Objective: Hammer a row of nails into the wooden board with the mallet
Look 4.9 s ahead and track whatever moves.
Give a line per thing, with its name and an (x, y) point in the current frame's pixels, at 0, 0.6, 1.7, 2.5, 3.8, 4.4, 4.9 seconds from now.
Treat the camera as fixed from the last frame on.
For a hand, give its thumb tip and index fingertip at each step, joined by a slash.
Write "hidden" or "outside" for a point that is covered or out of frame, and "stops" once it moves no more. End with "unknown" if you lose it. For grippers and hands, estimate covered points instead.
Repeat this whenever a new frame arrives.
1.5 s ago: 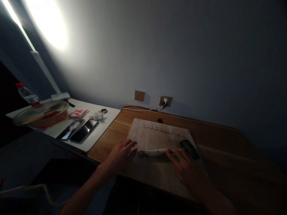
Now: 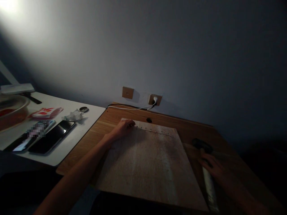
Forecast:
bunch of small nails: (151, 130) (148, 130) (148, 130) (150, 130) (145, 127) (152, 128) (147, 138)
left hand: (129, 127)/(134, 126) (131, 126)/(135, 125) (134, 123)/(136, 123) (136, 118)/(135, 123) (141, 122)/(140, 124) (147, 122)/(145, 123) (148, 131)/(150, 133)
right hand: (216, 168)/(197, 161) (167, 130)/(166, 129) (162, 133)/(159, 130) (166, 124)/(164, 125) (149, 128)/(150, 129) (153, 123)/(154, 129) (146, 132)/(142, 136)

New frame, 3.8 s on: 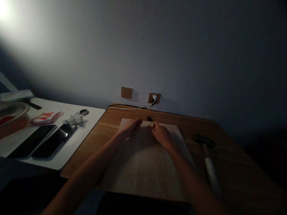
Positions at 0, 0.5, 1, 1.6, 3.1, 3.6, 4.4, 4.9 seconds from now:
square wooden board: (148, 156) (148, 156) (148, 156) (148, 156) (148, 156) (148, 156) (153, 156) (133, 153)
black mallet with white handle: (208, 160) (208, 160) (208, 160) (210, 163) (167, 154) stops
bunch of small nails: (146, 126) (153, 126) (149, 137) (143, 139) (150, 155) stops
left hand: (142, 121)/(141, 123) (148, 121)/(145, 122) (150, 129)/(151, 131) (147, 138)/(146, 142) (133, 149)/(137, 142) (134, 149)/(138, 142) (135, 189)/(140, 178) (109, 167)/(111, 161)
right hand: (150, 127)/(151, 128) (154, 122)/(155, 127) (147, 131)/(144, 135) (204, 152)/(203, 147) unknown

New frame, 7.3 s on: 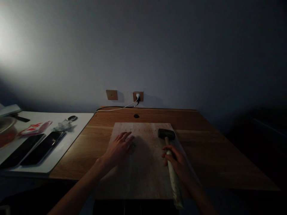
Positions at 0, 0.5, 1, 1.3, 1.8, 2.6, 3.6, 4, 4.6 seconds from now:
left hand: (131, 146)/(135, 140) (133, 156)/(139, 144) (133, 152)/(134, 147) (135, 152)/(138, 149) (136, 158)/(142, 156) (146, 158)/(150, 149) (141, 165)/(153, 154) (145, 158)/(152, 158) (148, 155)/(153, 157)

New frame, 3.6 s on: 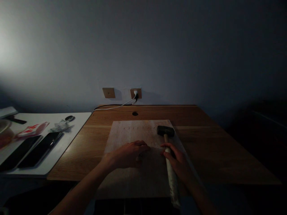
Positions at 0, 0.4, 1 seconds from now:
left hand: (140, 163)/(152, 152) (143, 157)/(151, 156) (146, 153)/(152, 155)

